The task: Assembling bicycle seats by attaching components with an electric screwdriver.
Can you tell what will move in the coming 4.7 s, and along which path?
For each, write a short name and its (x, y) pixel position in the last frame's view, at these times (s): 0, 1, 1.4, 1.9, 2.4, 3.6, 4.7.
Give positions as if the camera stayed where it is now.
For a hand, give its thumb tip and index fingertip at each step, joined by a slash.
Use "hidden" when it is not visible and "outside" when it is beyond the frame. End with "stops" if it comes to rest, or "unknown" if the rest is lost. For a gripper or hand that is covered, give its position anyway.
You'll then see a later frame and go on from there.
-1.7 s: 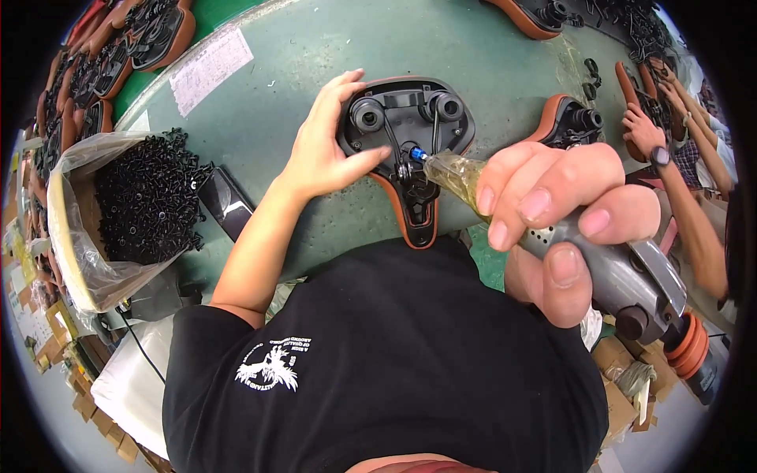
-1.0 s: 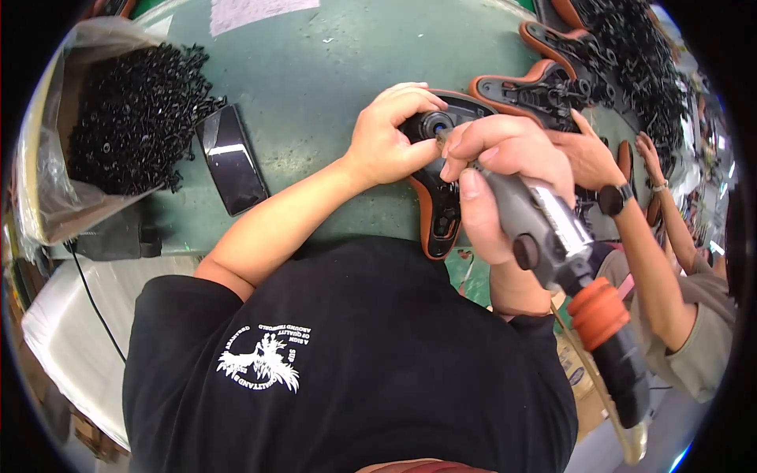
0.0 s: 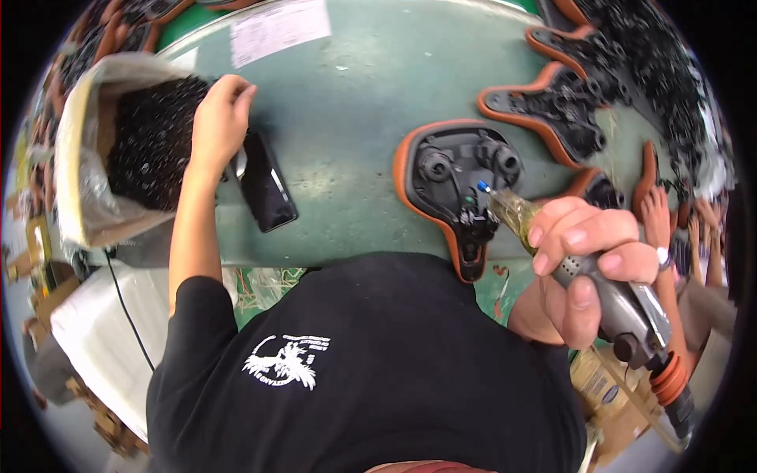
grey power screwdriver with orange collar: (585, 278) (633, 337) (624, 286) (591, 236) (595, 225) (526, 115) (572, 248)
black and brown bicycle seat: (461, 183) (507, 201) (480, 193) (469, 201) (466, 201) outside hidden
black and brown bicycle seat: (551, 109) (551, 109) (551, 109) (551, 109) (551, 109) (513, 83) (462, 165)
left hand: (251, 92)/(245, 91) (478, 171)/(524, 134) (478, 170)/(500, 153) (485, 180)/(495, 155) (486, 180)/(499, 156) (232, 114)/(224, 101) (234, 83)/(232, 73)
right hand: (578, 287)/(616, 258) (608, 338)/(652, 325) (598, 257)/(631, 243) (546, 199)/(572, 184) (553, 192)/(582, 178) (491, 106)/(498, 100) (534, 258)/(542, 236)

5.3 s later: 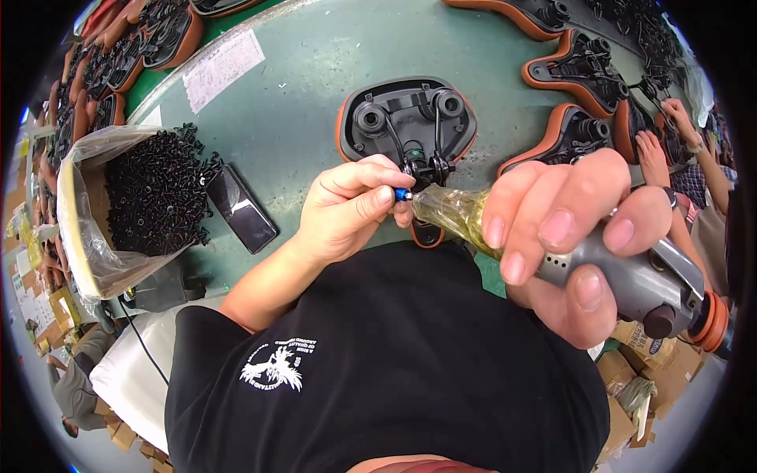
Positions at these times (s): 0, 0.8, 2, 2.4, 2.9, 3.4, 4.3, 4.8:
grey power screwdriver with orange collar: (585, 260) (543, 209) (455, 153) (417, 137) (470, 200) (581, 260) (616, 207) (542, 151)
black and brown bicycle seat: (410, 136) (412, 140) (414, 143) (418, 144) (428, 155) (428, 155) (421, 160) (420, 169)
left hand: (376, 191)/(404, 181) (377, 132)/(363, 101) (388, 129)/(375, 109) (400, 128)/(379, 104) (254, 133)/(240, 124) (374, 158)/(388, 146) (424, 136)/(459, 99) (431, 141)/(441, 120)
right hand: (579, 292)/(626, 241) (541, 225)/(575, 159) (411, 152)/(424, 91) (354, 129)/(357, 119) (449, 219)/(471, 167) (607, 308)/(655, 256) (568, 181)/(601, 138) (470, 127)/(482, 112)

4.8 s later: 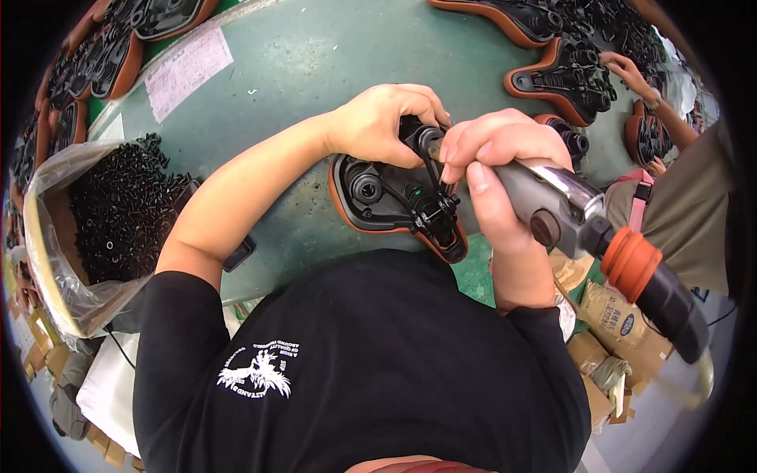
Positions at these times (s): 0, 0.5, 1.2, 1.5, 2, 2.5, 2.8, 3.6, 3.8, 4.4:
grey power screwdriver with orange collar: (538, 199) (609, 251) (487, 23) (456, 128) (557, 249) (551, 302) (545, 305) (526, 304) (541, 321) (522, 361)
black and brown bicycle seat: (400, 187) (378, 148) hidden hidden hidden hidden hidden hidden hidden hidden
black and brown bicycle seat: (506, 15) (506, 15) (515, 3) (399, 84) (350, 187) stops
left hand: (411, 157)/(422, 134) (366, 120)/(385, 84) (173, 171)/(164, 159) (163, 166)/(159, 161) (168, 163)/(163, 160) (169, 153)/(160, 147) (158, 135)/(147, 129) (179, 134)/(165, 138) (176, 120)/(176, 115) (343, 254)/(363, 235)
right hand: (466, 165)/(482, 154) (569, 226)/(593, 197) (470, 4)/(479, 1) (423, 147)/(427, 137) (517, 252)/(531, 215) (532, 313)/(574, 282) (521, 310)/(557, 278) (501, 315)/(537, 277) (521, 319)/(564, 283) (511, 378)/(558, 353)

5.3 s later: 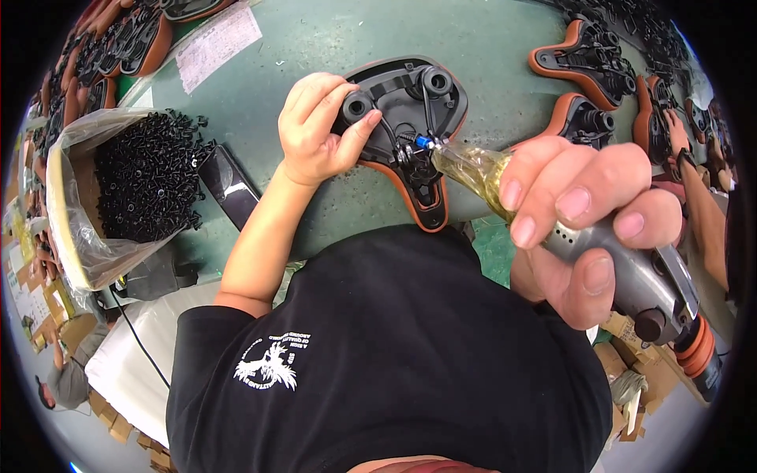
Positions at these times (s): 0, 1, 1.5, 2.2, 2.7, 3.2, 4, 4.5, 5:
grey power screwdriver with orange collar: (585, 248) (446, 126) (427, 116) (400, 127) (368, 118) (441, 371) (516, 279) (494, 242) (596, 275)
black smartphone: (229, 187) (229, 187) (229, 187) (229, 187) (229, 187) (239, 190) (245, 211) (258, 220) (258, 220)
left hand: (375, 112)/(353, 88) (377, 119)/(362, 76) (387, 117)/(359, 80) (389, 119)/(368, 87) (378, 130)/(359, 106) (236, 159)/(219, 162) (262, 179)/(228, 165) (215, 194)/(190, 191) (203, 119)/(197, 118)
right hand: (590, 277)/(632, 231) (446, 104)/(446, 20) (407, 88)/(409, 31) (392, 120)/(405, 71) (344, 128)/(299, 76) outside (494, 349)/(513, 326) (471, 302)/(486, 267) (539, 288)/(590, 259)

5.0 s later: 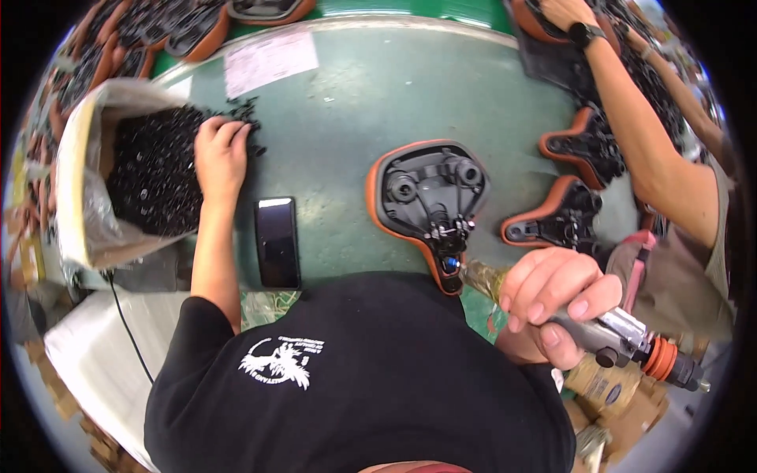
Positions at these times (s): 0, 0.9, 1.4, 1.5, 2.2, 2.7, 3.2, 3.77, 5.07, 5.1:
grey power screwdriver with orange collar: (580, 325) (607, 334) (596, 263) (581, 249) (543, 217) (574, 265) (551, 254) (513, 244) (564, 329) (565, 330)
black and brown bicycle seat: (431, 201) (431, 201) (433, 202) (431, 204) (429, 215) outside outside outside hidden hidden
black and brown bicycle seat: (558, 220) (558, 220) (558, 220) (558, 220) (558, 220) (558, 220) (558, 212) (433, 191) (448, 187) (448, 187)
left hand: (243, 127)/(237, 123) (458, 243)/(471, 241) (446, 186)/(482, 163) (445, 187)/(475, 171) (448, 191)/(473, 170) outside (240, 128)/(235, 118) (235, 129)/(227, 124) (419, 254)/(432, 226) (421, 256)/(432, 216)
right hand: (538, 334)/(578, 314) (575, 344)/(617, 333) (551, 231)/(585, 214) (538, 217)/(569, 199) (494, 186)/(508, 167) (551, 249)/(563, 241) (523, 245)/(534, 237) (483, 257)/(486, 238) (555, 375)/(587, 331) (555, 374)/(588, 331)

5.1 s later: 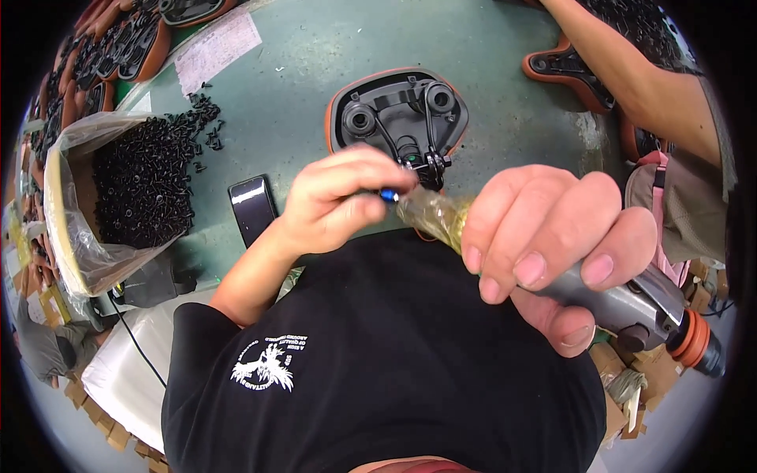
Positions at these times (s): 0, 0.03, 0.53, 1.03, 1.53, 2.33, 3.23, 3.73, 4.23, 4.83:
grey power screwdriver with orange collar: (568, 278) (569, 280) (550, 228) (468, 165) (397, 126) (560, 250) (632, 253) (623, 233) (546, 158) (513, 82)
black and brown bicycle seat: (400, 124) (400, 124) (400, 136) (391, 137) (359, 144) (359, 135) (436, 146) (416, 146) (408, 153) (403, 153)
left hand: (386, 207)/(394, 172) (390, 208)/(391, 160) (365, 133)/(344, 94) (374, 126)/(358, 109) (382, 124)/(361, 103) (266, 120)/(265, 116) (431, 121)/(426, 90) (403, 122)/(429, 76) (417, 121)/(428, 91) (423, 125)/(428, 97)
right hand: (564, 345)/(602, 279) (564, 344)/(604, 280) (533, 251)/(573, 188) (416, 165)/(420, 103) (330, 128)/(323, 108) (554, 300)/(607, 245) (619, 272)/(667, 239) (594, 220)/(637, 178) (479, 122)/(506, 90) (446, 69)/(460, 39)

